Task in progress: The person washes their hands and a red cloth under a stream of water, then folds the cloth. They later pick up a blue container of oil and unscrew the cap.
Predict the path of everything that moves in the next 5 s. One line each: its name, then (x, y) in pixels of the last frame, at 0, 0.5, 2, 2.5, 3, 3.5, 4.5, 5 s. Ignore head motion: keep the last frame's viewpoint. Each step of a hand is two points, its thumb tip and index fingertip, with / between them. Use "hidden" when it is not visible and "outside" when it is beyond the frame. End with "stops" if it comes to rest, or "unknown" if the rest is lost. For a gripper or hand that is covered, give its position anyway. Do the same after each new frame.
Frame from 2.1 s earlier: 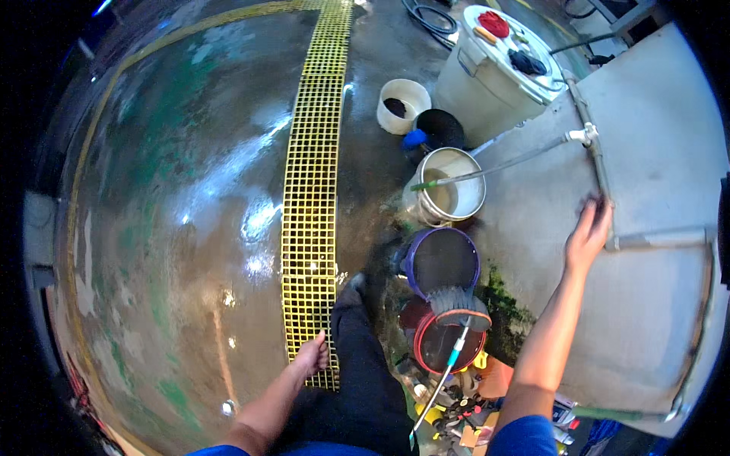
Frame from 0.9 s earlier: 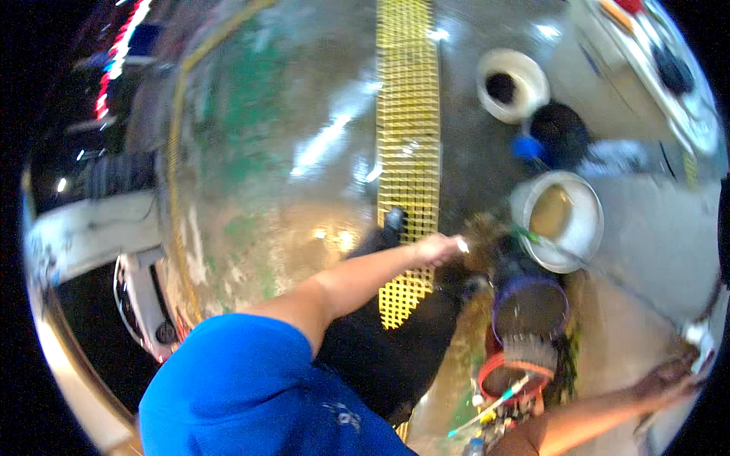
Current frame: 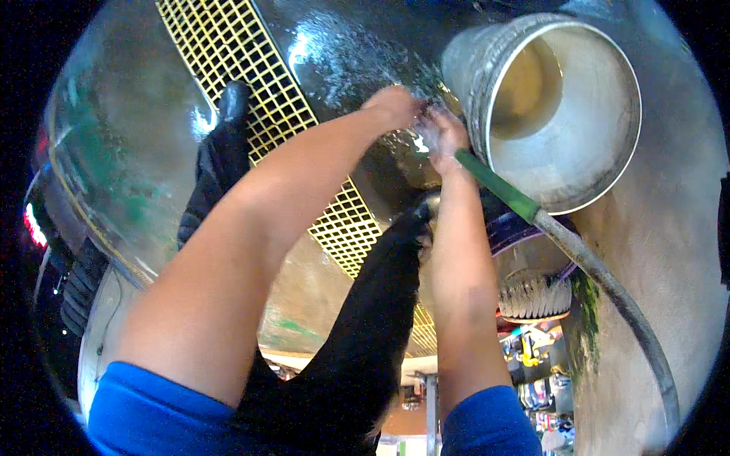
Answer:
left hand: (422, 115)/(413, 115) (373, 172)/(356, 194) (307, 125)/(349, 132) (309, 125)/(352, 134) (331, 125)/(341, 139) (339, 142)/(356, 140) (335, 138)/(338, 164) (308, 130)/(342, 138)
right hand: (444, 115)/(440, 111) (434, 147)/(425, 144) (303, 128)/(351, 125) (278, 145)/(329, 130) (319, 158)/(331, 135) (272, 174)/(328, 137) (303, 221)/(318, 176) (272, 161)/(317, 129)

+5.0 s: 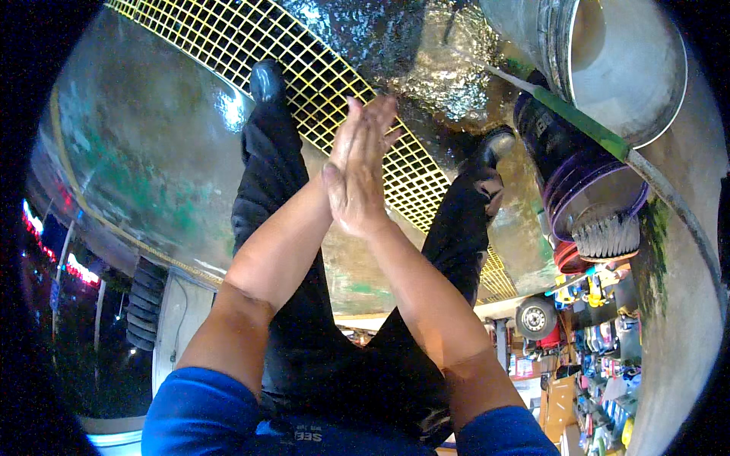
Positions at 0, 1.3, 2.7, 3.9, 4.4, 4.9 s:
left hand: (357, 100)/(391, 101) (380, 92)/(388, 107) (359, 87)/(411, 89) (414, 162)/(412, 127) (410, 104)/(395, 91) (408, 111)/(395, 102)
right hand: (333, 140)/(369, 97) (383, 129)/(385, 95) (406, 84)/(415, 96) (368, 150)/(402, 122) (398, 91)/(389, 87) (386, 140)/(387, 102)

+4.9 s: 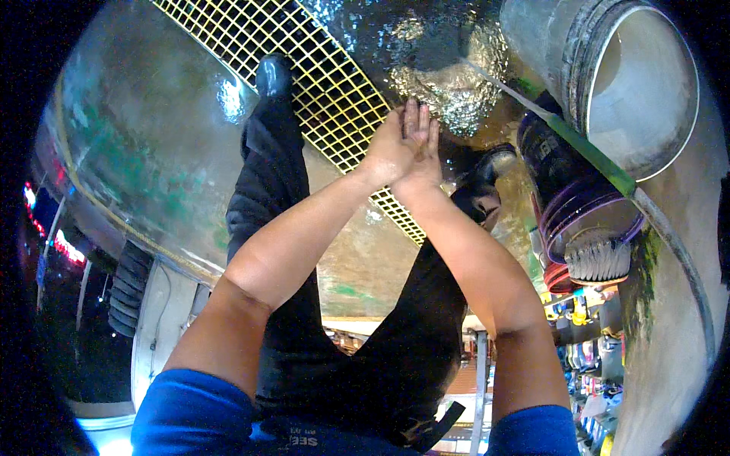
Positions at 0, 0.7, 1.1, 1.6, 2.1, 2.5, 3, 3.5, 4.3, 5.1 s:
left hand: (419, 121)/(405, 110) (441, 154)/(406, 109) (436, 162)/(407, 117) (421, 121)/(422, 113) (514, 56)/(510, 51) (479, 120)/(481, 103) (510, 78)/(507, 70) (512, 68)/(513, 67) (469, 35)/(474, 46) (518, 78)/(514, 76)
right hand: (392, 148)/(397, 109) (399, 153)/(400, 116) (398, 159)/(402, 125) (402, 142)/(399, 108) (498, 56)/(495, 59) (468, 67)/(492, 59) (514, 56)/(488, 55) (527, 72)/(508, 56) (460, 60)/(453, 57) (507, 62)/(499, 59)

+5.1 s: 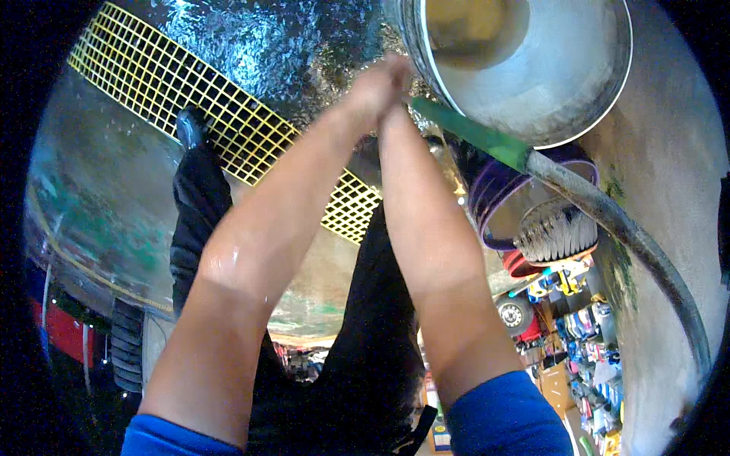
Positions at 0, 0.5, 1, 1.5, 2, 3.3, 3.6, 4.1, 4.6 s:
left hand: (404, 69)/(404, 68) (434, 78)/(408, 49) (377, 67)/(380, 82) (443, 164)/(441, 137) (407, 94)/(402, 73) (125, 303)/(129, 296) (91, 316)/(96, 315) (46, 300)/(52, 299) unknown
right hand: (399, 55)/(393, 53) (437, 50)/(423, 43) (393, 82)/(358, 71) (377, 86)/(392, 72) (366, 99)/(356, 67) unknown

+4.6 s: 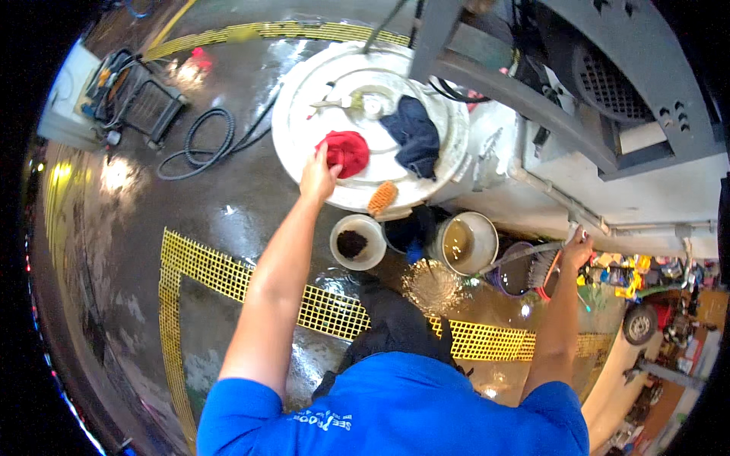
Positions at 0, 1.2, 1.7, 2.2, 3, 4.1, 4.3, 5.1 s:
red cloth: (344, 153) (444, 294) (447, 279) (448, 278) (449, 296) (448, 285) (448, 282) (448, 292)
left hand: (336, 167)/(323, 147) (444, 302)/(442, 302) (455, 283)/(452, 281) (448, 282)/(452, 283) stops

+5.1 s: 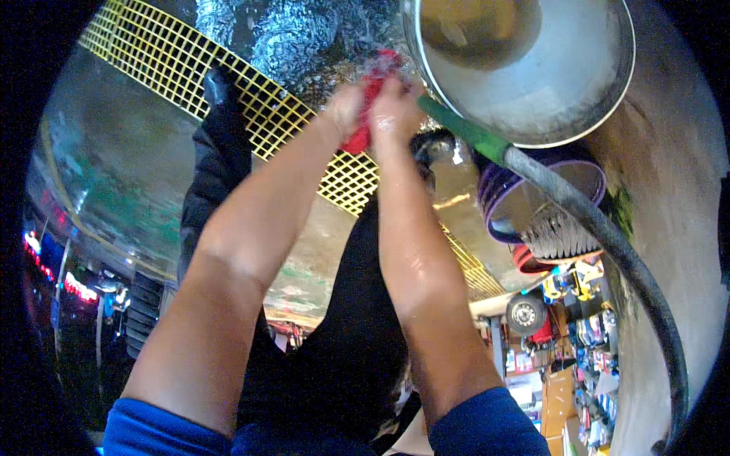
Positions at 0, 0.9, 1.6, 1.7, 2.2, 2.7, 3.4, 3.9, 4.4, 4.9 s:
red cloth: (372, 97) (379, 89) (392, 76) (400, 82) (386, 85) (394, 80) (384, 89) (381, 130) (395, 111) hidden
left hand: (385, 71)/(405, 85) (362, 77)/(387, 73) (391, 79)/(409, 76) (402, 76)/(423, 80) (403, 126)/(418, 80) (394, 98)/(398, 72) (351, 93)/(349, 73) (405, 95)/(407, 97) (404, 63)/(421, 70) (360, 129)/(355, 118)
right hand: (392, 76)/(398, 85) (349, 82)/(354, 89) (407, 69)/(399, 71) (426, 74)/(411, 75) (410, 110)/(424, 83) (413, 99)/(420, 88) (417, 81)/(399, 66) (357, 146)/(358, 132) (402, 112)/(384, 111) (324, 171)/(353, 144)

